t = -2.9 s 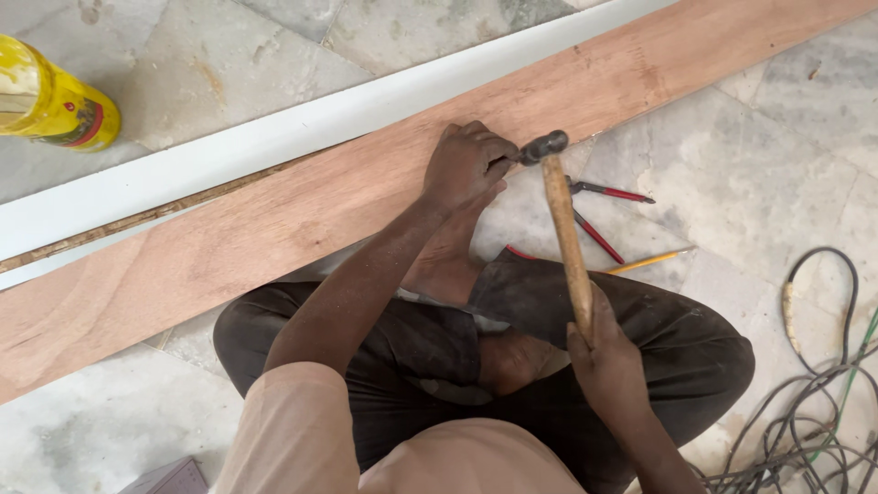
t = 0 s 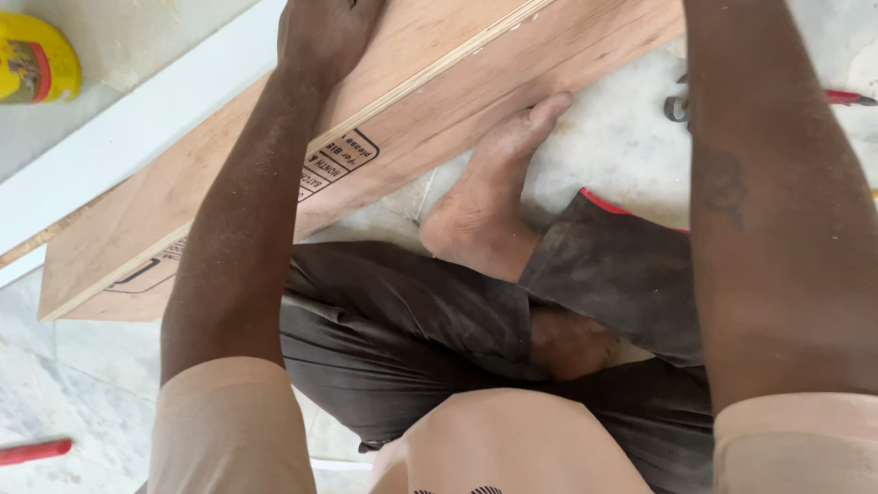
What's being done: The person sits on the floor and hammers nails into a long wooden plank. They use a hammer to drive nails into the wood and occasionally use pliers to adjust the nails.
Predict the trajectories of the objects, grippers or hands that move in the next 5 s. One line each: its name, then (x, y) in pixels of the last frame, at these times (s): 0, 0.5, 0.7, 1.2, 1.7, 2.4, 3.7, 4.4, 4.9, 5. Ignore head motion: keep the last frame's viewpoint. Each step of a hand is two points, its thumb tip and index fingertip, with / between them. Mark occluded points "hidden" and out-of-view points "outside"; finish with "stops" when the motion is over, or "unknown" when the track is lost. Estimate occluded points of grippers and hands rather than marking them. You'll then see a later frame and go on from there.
long plywood plank assembly: (412, 69) (423, 67) (426, 75) (389, 111) (339, 122) (335, 116) (403, 17) (429, 19) (406, 35) (397, 22)
wooden-handled hammer: hidden hidden hidden outside (252, 65) (283, 70) (703, 223) outside outside outside
left hand: outside outside/(354, 25) (380, 19)/(342, 56) (413, 38)/(372, 33) (391, 21)/(373, 25) (385, 18)/(384, 47) outside outside (81, 248)/(81, 249) (74, 268)/(80, 264)

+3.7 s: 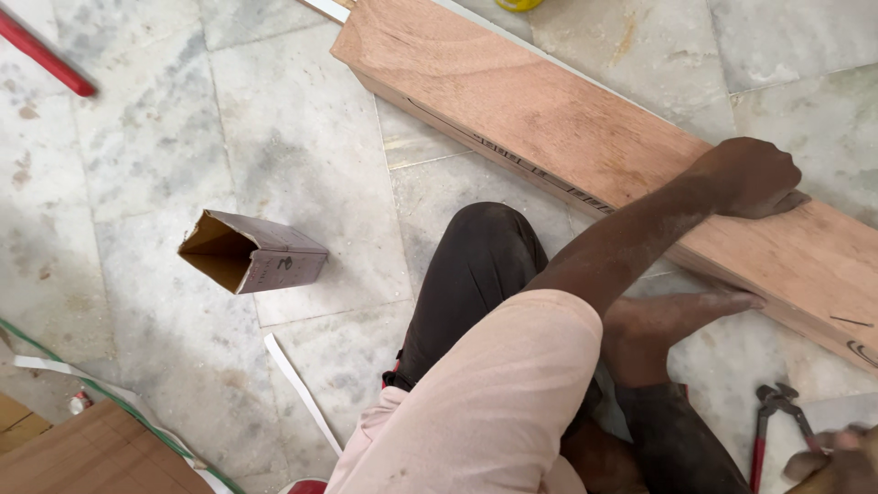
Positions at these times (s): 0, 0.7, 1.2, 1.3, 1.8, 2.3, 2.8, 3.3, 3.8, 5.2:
long plywood plank assembly: (713, 213) (728, 229) (705, 220) (712, 212) (723, 220) (745, 234) (736, 228) (720, 222) (633, 185) (671, 201)
wooden-handled hammer: (830, 460) (857, 92) (852, 121) (858, 113) (846, 131) (862, 190) outside outside outside outside
left hand: (800, 204)/(767, 197) (745, 179)/(746, 159) (398, 51)/(381, 47) (383, 53)/(369, 50) (356, 83)/(371, 46) (341, 94)/(363, 73) (342, 96)/(360, 83) (344, 83)/(351, 80) (328, 87)/(340, 87) (339, 93)/(345, 99)
right hand: (815, 388)/(835, 375) (811, 196)/(840, 188) (832, 194)/(866, 197) (827, 194)/(862, 200) (821, 195)/(856, 199) (815, 201)/(844, 203) (821, 196)/(847, 202) (783, 403)/(803, 415) (820, 470)/(827, 478) outside

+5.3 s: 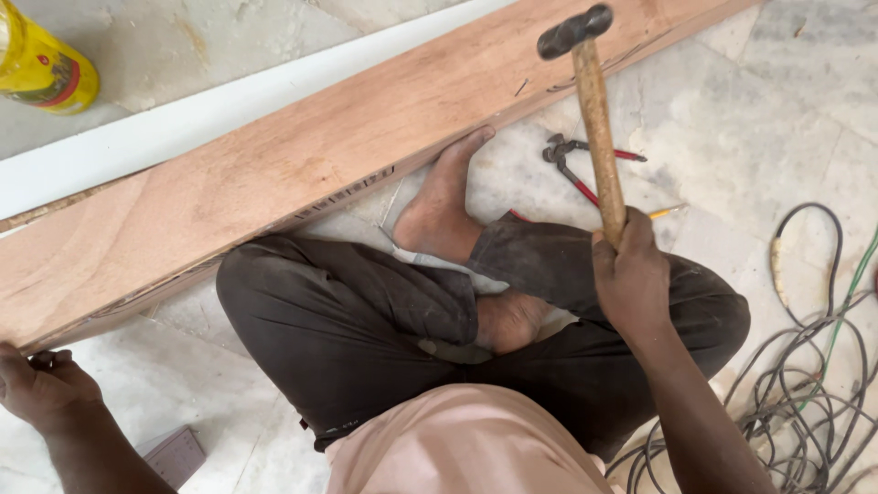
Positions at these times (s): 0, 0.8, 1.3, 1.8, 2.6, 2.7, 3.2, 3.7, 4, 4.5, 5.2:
long plywood plank assembly: (377, 123) (381, 122) (383, 122) (383, 122) (386, 126) (387, 127) (384, 125) (384, 124) (387, 121) (382, 124) (405, 104)
wooden-handled hammer: (599, 134) (661, 94) (817, 111) (825, 116) (598, 112) (708, 90) (625, 99) (577, 100) outside (325, 4) (542, 25)
left hand: (2, 349)/(17, 341) (4, 354)/(21, 342) (3, 355)/(22, 338) (3, 346)/(23, 335) (11, 347)/(24, 332) (10, 346)/(25, 332) (12, 344)/(31, 333) (18, 344)/(30, 328) (21, 349)/(24, 330) (116, 257)/(91, 253) (399, 82)/(365, 87)
right hand: (599, 236)/(625, 214) (620, 216)/(647, 200) (659, 208)/(684, 196) (672, 199)/(705, 184) (604, 211)/(627, 202) (657, 191)/(685, 182) (622, 200)/(648, 192) (573, 178)/(592, 168) (400, 47)/(410, 25) (365, 63)/(373, 51) (527, 140)/(548, 110)

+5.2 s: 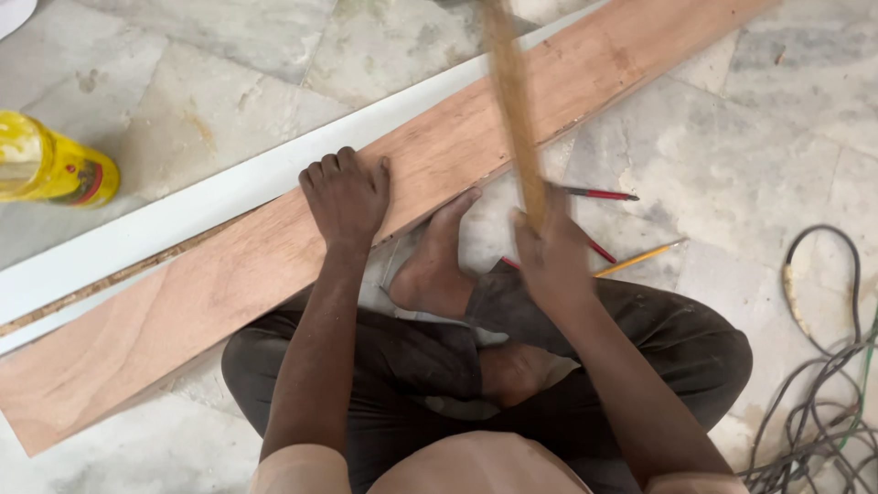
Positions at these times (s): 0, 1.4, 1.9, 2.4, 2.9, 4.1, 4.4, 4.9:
long plywood plank assembly: (391, 178) (389, 181) (392, 181) (394, 176) (396, 178) (418, 217) (414, 231) (416, 226)
wooden-handled hammer: (514, 110) (815, 254) (839, 245) (710, 114) (601, 132) (566, 226) (569, 220) (573, 209)
left hand: (383, 160)/(352, 165) (389, 159)/(356, 164) (391, 156)/(360, 167) (389, 153)/(360, 161) (388, 156)/(358, 161) (370, 283)/(347, 285) (363, 327)/(363, 324) (353, 328)/(353, 329)
right hand: (510, 218)/(529, 187) (665, 260)/(701, 247) (705, 254)/(719, 244) (643, 239)/(668, 227) (578, 254)/(601, 247) (551, 219)/(543, 206) (515, 229)/(520, 208) (502, 232)/(515, 203)

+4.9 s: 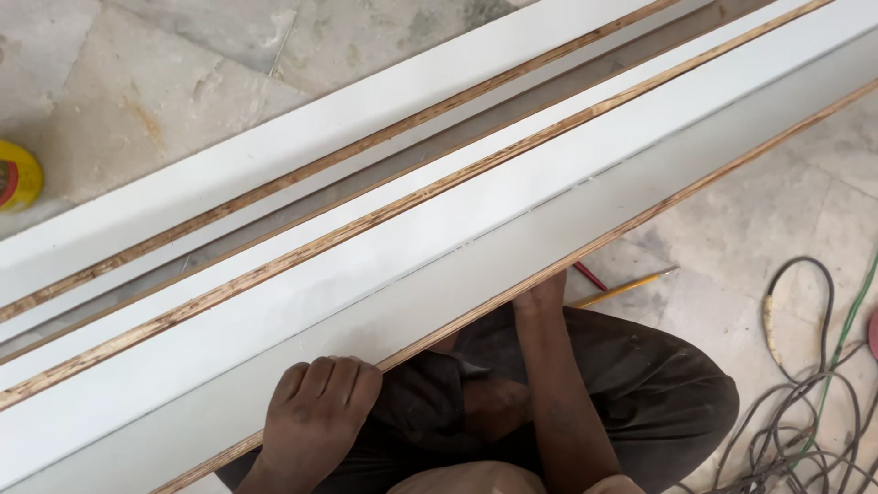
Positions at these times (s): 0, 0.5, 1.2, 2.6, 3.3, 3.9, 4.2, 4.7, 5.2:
long plywood plank assembly: (425, 254) (441, 226) (428, 153) (331, 173) (313, 184) (318, 183) (323, 185) (307, 192) (321, 188)
wooden-handled hammer: (590, 240) (600, 230) (573, 199) (550, 291) (405, 339) stops
thin metal nail: hidden hidden hidden hidden hidden hidden hidden (439, 213) (402, 200)
left hand: (357, 373)/(357, 375) (361, 272)/(319, 255) (295, 163)/(273, 176) (295, 128)/(277, 150) (287, 136)/(269, 144) (289, 146)/(273, 149) (295, 160)/(266, 157) (358, 218)/(327, 147) (350, 230)/(338, 148)
right hand: (515, 261)/(528, 228) (569, 231)/(566, 225) (539, 189)/(530, 183) (547, 314)/(533, 303) (354, 300)/(355, 283) (330, 307)/(333, 303) (322, 335)/(313, 323) (437, 214)/(442, 198) (405, 197)/(410, 185)

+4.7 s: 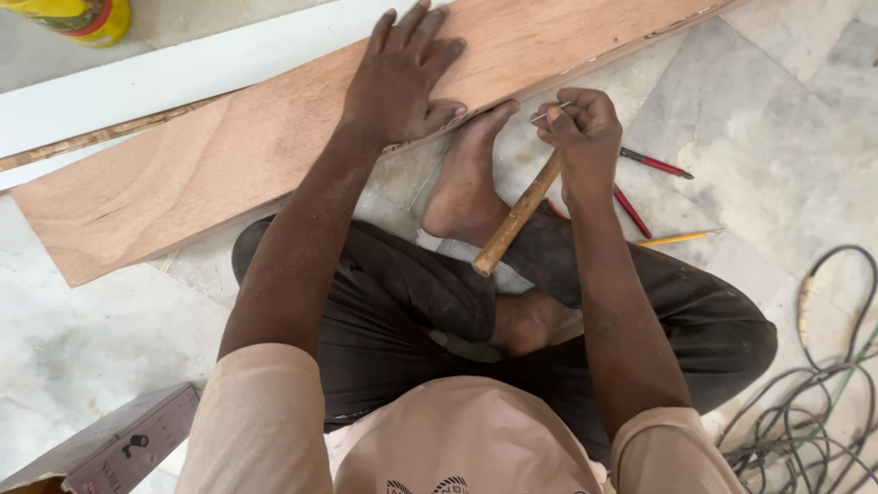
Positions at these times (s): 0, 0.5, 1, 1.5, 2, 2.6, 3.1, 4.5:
wooden-handled hammer: (524, 206) (524, 206) (524, 206) (524, 206) (524, 206) (524, 206) (524, 206) (580, 160)
thin metal nail: (551, 111) (514, 98) (496, 90) (477, 96) (471, 103) (471, 100) (470, 97) (470, 111)
left hand: (470, 109)/(455, 32) (451, 130)/(462, 39) (474, 117)/(472, 52) (461, 105)/(463, 102) (465, 108)/(467, 103) (468, 107)/(467, 101) (469, 104)/(465, 98) (469, 113)/(470, 105)
right hand: (551, 110)/(558, 96) (518, 94)/(525, 84) (504, 87)/(510, 69) (494, 94)/(491, 79) (485, 97)/(483, 87) (480, 98)/(479, 86) (479, 97)/(478, 87) (563, 230)/(568, 224)

